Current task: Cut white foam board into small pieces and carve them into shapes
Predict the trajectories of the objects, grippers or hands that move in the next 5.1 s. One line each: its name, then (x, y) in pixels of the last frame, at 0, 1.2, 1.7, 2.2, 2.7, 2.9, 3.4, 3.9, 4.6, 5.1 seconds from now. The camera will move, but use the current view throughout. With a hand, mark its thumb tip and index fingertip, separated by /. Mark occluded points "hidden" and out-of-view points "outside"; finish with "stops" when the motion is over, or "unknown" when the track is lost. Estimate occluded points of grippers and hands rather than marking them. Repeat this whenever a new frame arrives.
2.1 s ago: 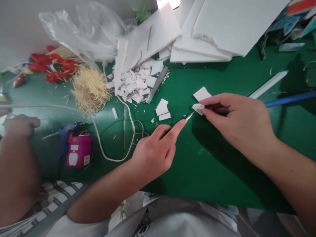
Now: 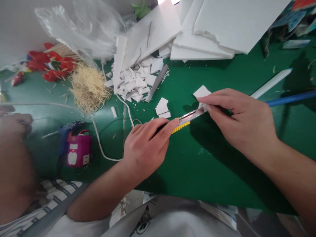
yellow utility knife: (180, 124) (180, 124) (179, 124) (184, 123) (186, 124) stops
left hand: (165, 129)/(177, 122) (162, 129)/(175, 122) (165, 131)/(176, 121) (171, 136)/(184, 121) (176, 139)/(183, 122) (175, 142)/(184, 124) (177, 143)/(183, 124) (177, 140)/(184, 122) (179, 142)/(184, 124) (176, 139)/(184, 124)
right hand: (210, 106)/(195, 102) (202, 106)/(200, 101) (207, 107)/(199, 98) (200, 106)/(200, 99) (201, 108)/(200, 104) stops

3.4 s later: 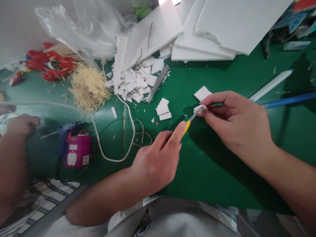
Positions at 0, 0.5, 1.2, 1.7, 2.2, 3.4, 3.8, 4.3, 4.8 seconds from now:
yellow utility knife: (186, 127) (185, 128) (186, 128) (187, 126) (188, 126) (190, 125) (189, 125) (187, 125) (178, 125)
left hand: (178, 144)/(184, 124) (178, 141)/(185, 123) (180, 143)/(185, 125) (177, 140)/(185, 124) (178, 141)/(186, 124) (176, 140)/(187, 125) (176, 140)/(187, 125) (176, 139)/(185, 124) (167, 134)/(183, 126)

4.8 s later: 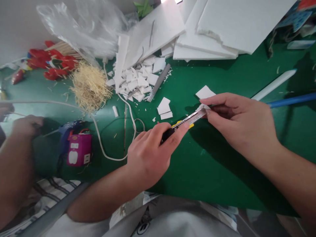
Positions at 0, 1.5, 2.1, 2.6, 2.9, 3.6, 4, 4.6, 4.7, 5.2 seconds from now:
yellow utility knife: (180, 124) (180, 125) (180, 125) (179, 125) (179, 126) (180, 125) (180, 123) (185, 126) stops
left hand: (168, 133)/(184, 126) (169, 132)/(184, 126) (167, 134)/(185, 126) (170, 132)/(185, 125) (172, 132)/(185, 126) (170, 133)/(186, 126) (165, 134)/(183, 124) (177, 139)/(183, 123) (177, 140)/(184, 123) (176, 142)/(188, 122)

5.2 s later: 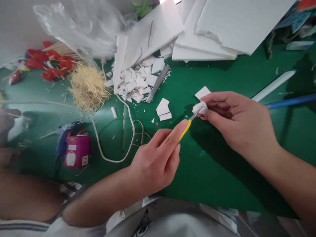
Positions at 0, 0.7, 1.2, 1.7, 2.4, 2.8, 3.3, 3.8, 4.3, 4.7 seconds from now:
small carved white foam piece: (200, 108) (199, 109) (199, 108) (199, 108) (200, 106) (204, 102) (201, 105) stops
right hand: (203, 111)/(199, 102) (201, 111)/(199, 102) (203, 113)/(197, 99) (203, 111)/(197, 100) (203, 107)/(199, 97) (205, 101)/(208, 100) (202, 105)/(202, 104) (203, 105)/(206, 103) stops

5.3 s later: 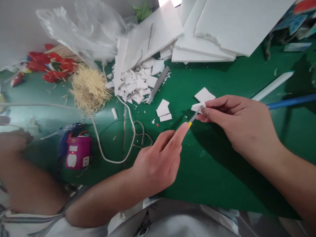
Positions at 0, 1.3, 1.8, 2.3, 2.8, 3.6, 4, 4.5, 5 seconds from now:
yellow utility knife: (189, 126) (189, 128) (188, 132) (179, 132) stops
small carved white foam piece: (198, 107) (198, 108) (199, 107) (203, 104) (211, 103) (216, 97) (206, 104) (204, 104) (203, 106)
right hand: (199, 107)/(203, 109) (199, 109)/(202, 110) (199, 108)/(203, 108) (205, 104)/(202, 99) (201, 110)/(205, 95) (220, 88)/(202, 95) (207, 99)/(202, 99) (204, 101)/(208, 99) (201, 103)/(204, 101)

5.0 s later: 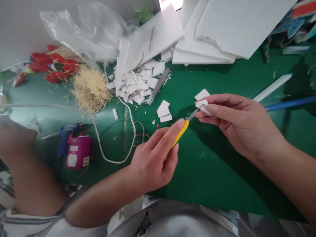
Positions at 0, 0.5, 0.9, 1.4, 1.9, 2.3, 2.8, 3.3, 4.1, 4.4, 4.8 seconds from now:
yellow utility knife: (181, 132) (181, 132) (181, 132) (180, 133) (172, 131) (120, 101) (142, 104) (142, 112) stops
small carved white foam piece: (203, 107) (203, 106) (202, 107) (204, 106) (204, 107) (199, 109) (193, 117) (188, 124) (184, 126) stops
left hand: (174, 144)/(188, 121) (174, 143)/(191, 123) (174, 144)/(190, 125) (171, 143)/(185, 127) (165, 138)/(179, 119) (123, 107)/(119, 83) (140, 109)/(144, 92) (187, 132)/(186, 130) (181, 132)/(185, 135) (182, 134)/(184, 137) (168, 127)/(174, 132)
right hand: (201, 104)/(204, 102) (202, 103)/(203, 102) (201, 105)/(203, 103) (204, 104)/(210, 104) (205, 104)/(206, 100) (201, 109)/(204, 108) (197, 119)/(192, 117) (194, 125)/(184, 127) (193, 128)/(181, 133) (194, 131)/(182, 138) (195, 126)/(185, 129)

